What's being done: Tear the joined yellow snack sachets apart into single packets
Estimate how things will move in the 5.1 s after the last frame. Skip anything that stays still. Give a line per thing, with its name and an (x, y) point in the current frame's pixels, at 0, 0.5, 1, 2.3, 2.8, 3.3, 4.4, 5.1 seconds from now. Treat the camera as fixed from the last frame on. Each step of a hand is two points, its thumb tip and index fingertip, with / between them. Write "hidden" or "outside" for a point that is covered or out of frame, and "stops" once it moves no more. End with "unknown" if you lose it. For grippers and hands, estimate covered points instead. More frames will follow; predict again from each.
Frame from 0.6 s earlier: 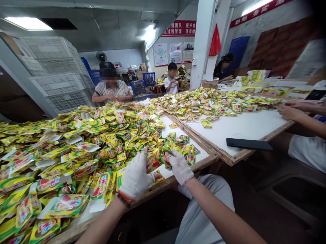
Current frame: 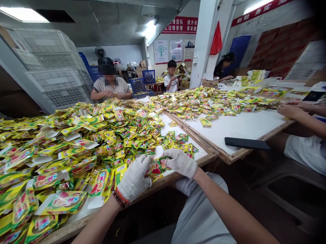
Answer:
small bunch of yellow sachets: hidden hidden hidden (150, 158) (153, 158) (159, 156) (156, 164) (154, 163)
yellow watermelon snack box: (99, 184) (99, 184) (99, 184) (99, 184) (99, 184) hidden (139, 169) (144, 169)
left hand: (148, 177)/(153, 159) (152, 177)/(154, 158) (155, 176)/(156, 160) (143, 155)/(141, 156) (143, 158)/(142, 157) (122, 168)/(128, 162) (141, 175)/(139, 165) (144, 175)/(144, 161)
right hand: (162, 160)/(161, 160) (164, 158)/(162, 160) (159, 167)/(165, 169) (149, 160)/(153, 156) (150, 159)/(149, 154) (157, 153)/(157, 155) (156, 166)/(157, 165) (155, 165)/(155, 161)

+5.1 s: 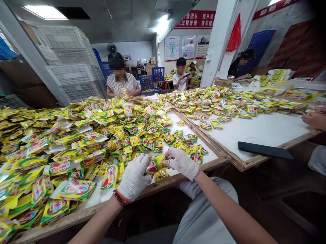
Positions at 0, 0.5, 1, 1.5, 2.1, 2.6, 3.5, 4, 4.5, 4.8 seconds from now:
yellow snack sachet: (162, 175) (162, 175) (162, 175) (160, 169) (156, 160) (157, 166) (161, 161) (160, 161) (160, 163) hidden
yellow watermelon snack box: (110, 178) (110, 178) (110, 178) (110, 178) (110, 178) (110, 178) (144, 175) (152, 173) stops
left hand: (150, 172)/(151, 159) (157, 171)/(155, 158) (134, 158)/(138, 157) (146, 148)/(145, 149) (151, 159)/(149, 159) (147, 168)/(147, 165) (145, 181)/(141, 165) (151, 180)/(146, 164) (150, 176)/(147, 161) (147, 179)/(146, 162)
right hand: (162, 163)/(161, 159) (156, 169)/(158, 173) (173, 146)/(172, 143) (162, 166)/(164, 165) (158, 156)/(160, 157) (157, 162)/(158, 160) (161, 157)/(167, 151) (159, 162)/(161, 155) (164, 161)/(161, 160) (163, 170)/(156, 163)

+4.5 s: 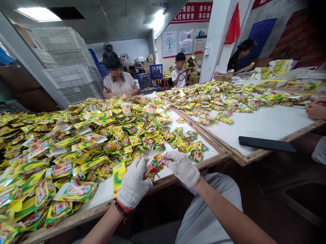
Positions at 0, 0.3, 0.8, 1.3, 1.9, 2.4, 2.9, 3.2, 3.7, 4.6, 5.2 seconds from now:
yellow watermelon snack box: (152, 169) (152, 169) (156, 163) (183, 129) hidden hidden hidden hidden hidden hidden hidden
small bunch of green sachets: hidden hidden hidden hidden (183, 145) (170, 146) (159, 161) (161, 159) (160, 158) (155, 161) hidden
yellow watermelon snack box: (119, 178) (119, 178) (119, 178) (119, 178) (119, 178) (119, 178) (119, 178) (119, 185) (129, 178) (146, 171) (145, 166)
left hand: (151, 175)/(147, 160) (148, 177)/(146, 161) (154, 171)/(151, 158) (171, 139)/(167, 136) (178, 145)/(176, 145) (165, 145)/(163, 146) (138, 167)/(142, 160) (114, 176)/(124, 171) (129, 182)/(127, 166) (146, 175)/(143, 162) (147, 173)/(144, 160)
right hand: (163, 159)/(161, 159) (163, 168)/(156, 162) (163, 160)/(161, 161) (189, 131)/(189, 133) (188, 134)/(186, 131) (174, 142)/(174, 141) (159, 158)/(159, 155) (160, 157)/(161, 157) (159, 156)/(161, 156) (153, 159)/(153, 154) (155, 162)/(151, 163)

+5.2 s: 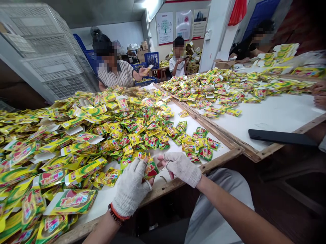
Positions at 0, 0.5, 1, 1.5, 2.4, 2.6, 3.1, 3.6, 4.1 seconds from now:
yellow watermelon snack box: (149, 169) (217, 101) hidden hidden hidden hidden hidden hidden hidden
yellow and green snack sachets: hidden (143, 159) (144, 158) (148, 158) (163, 170) (160, 167) (156, 163) (155, 168) (151, 166)
yellow watermelon snack box: (87, 171) (87, 171) (87, 171) (87, 171) (87, 171) (87, 171) (87, 171) (110, 168) (132, 165)
left hand: (152, 177)/(147, 161) (134, 158)/(138, 155) (139, 156)/(136, 156) (148, 156)/(144, 161) (160, 174)/(157, 170) (157, 167)/(157, 164) (153, 164)/(152, 161) (104, 172)/(104, 161) (133, 174)/(123, 161)
right hand: (161, 164)/(156, 165) (221, 119)/(221, 115) (184, 135)/(183, 136) (178, 141)/(179, 143) (165, 158)/(163, 157) (173, 153)/(173, 153) (163, 157)/(164, 158) (151, 167)/(152, 160) (147, 161)/(146, 159)

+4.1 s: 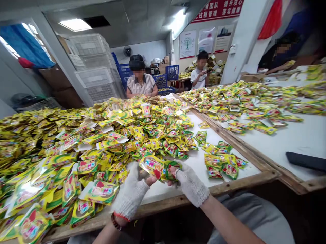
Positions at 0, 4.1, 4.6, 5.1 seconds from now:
bunch of yellow snack boxes: hidden (181, 118) (151, 119) (100, 121)
right hand: (170, 165)/(167, 163) (183, 105)/(183, 106) unknown

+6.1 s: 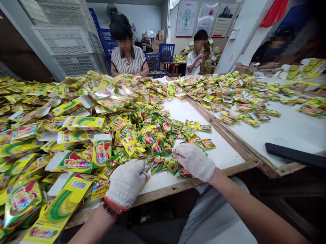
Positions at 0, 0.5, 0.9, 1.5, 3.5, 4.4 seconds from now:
yellow snack box with barcode: (60, 209) (60, 209) (60, 209) (60, 209) (142, 187) (145, 193)
green and yellow snack sachets: (172, 165) (171, 165) (157, 166) (150, 176) (151, 176) hidden
left hand: (145, 166)/(140, 171) (139, 177)/(135, 173) (145, 177)/(145, 171) (146, 174)/(142, 177) (129, 192)/(133, 176) (138, 193)/(142, 174)
right hand: (174, 156)/(175, 156) (170, 159)/(170, 160) (161, 165)/(158, 159) (152, 176)/(153, 167) (150, 178)/(149, 169) (144, 198)/(152, 207)

